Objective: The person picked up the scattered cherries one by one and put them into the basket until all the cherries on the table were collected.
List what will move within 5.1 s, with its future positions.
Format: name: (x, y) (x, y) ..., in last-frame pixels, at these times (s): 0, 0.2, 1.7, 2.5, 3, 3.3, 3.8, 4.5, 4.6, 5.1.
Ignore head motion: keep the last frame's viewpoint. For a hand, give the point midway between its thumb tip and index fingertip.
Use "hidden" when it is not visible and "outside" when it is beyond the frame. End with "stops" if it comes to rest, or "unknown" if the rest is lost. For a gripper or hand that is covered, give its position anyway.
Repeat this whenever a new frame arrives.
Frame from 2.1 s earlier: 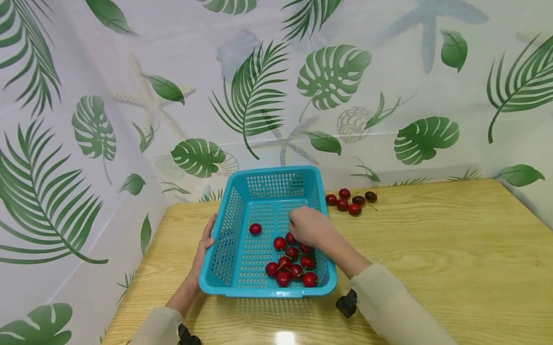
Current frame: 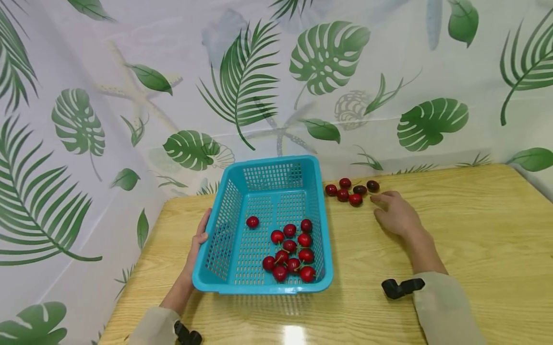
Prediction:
dark red cherry: (359, 190) (359, 190) (336, 184) (259, 254) (262, 270) (267, 277) (265, 276) stops
right hand: (375, 200) (374, 201) (356, 196) (281, 247) (277, 258) (277, 262) (276, 261) (277, 258) (277, 257) (284, 227)

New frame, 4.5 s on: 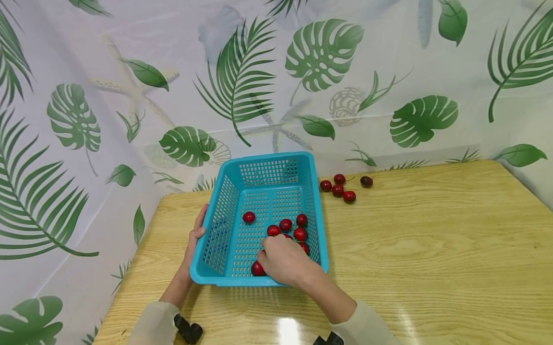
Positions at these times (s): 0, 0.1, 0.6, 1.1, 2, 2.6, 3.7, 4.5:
dark red cherry: (366, 181) (366, 181) (366, 181) (366, 181) (366, 181) (371, 183) (371, 184) (313, 170)
right hand: (273, 252) (273, 251) (280, 222) (337, 192) (380, 176) (379, 180) (381, 189) (329, 176)

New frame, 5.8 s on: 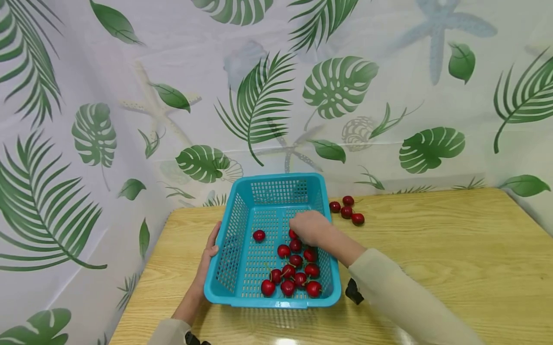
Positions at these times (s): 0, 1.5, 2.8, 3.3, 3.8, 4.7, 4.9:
right hand: (307, 229) (300, 206) (367, 201) (366, 205) stops

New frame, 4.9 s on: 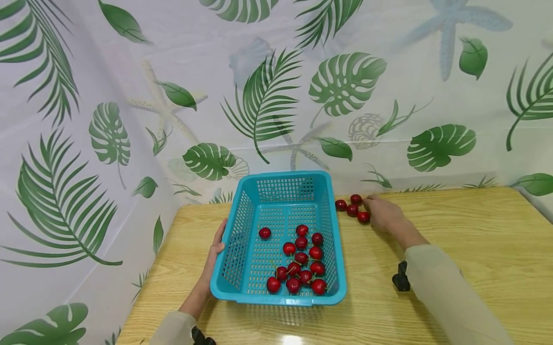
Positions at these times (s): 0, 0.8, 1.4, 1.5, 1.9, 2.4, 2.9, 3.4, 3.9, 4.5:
dark red cherry: (356, 199) (365, 201) (363, 189) (358, 186) (336, 176) (296, 198) (270, 232) (271, 256) stops
right hand: (369, 205) (378, 210) (375, 201) (372, 197) (353, 191) (319, 208) (296, 233) (295, 249) stops

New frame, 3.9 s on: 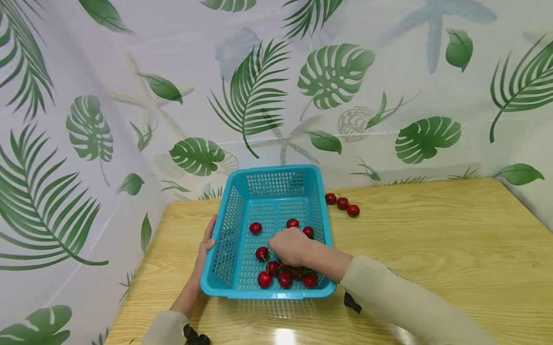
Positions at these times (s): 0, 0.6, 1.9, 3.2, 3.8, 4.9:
right hand: (291, 246) (290, 244) (319, 190) (355, 200) (364, 206) (374, 214)

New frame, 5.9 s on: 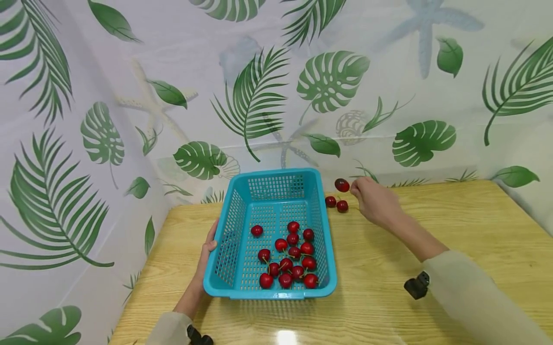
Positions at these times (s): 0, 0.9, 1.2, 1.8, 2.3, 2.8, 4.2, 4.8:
dark red cherry: (342, 185) (281, 211) (283, 219) (288, 227) stops
right hand: (355, 191) (303, 212) (303, 215) (307, 224) (303, 223) (303, 223) (298, 210) (323, 186)

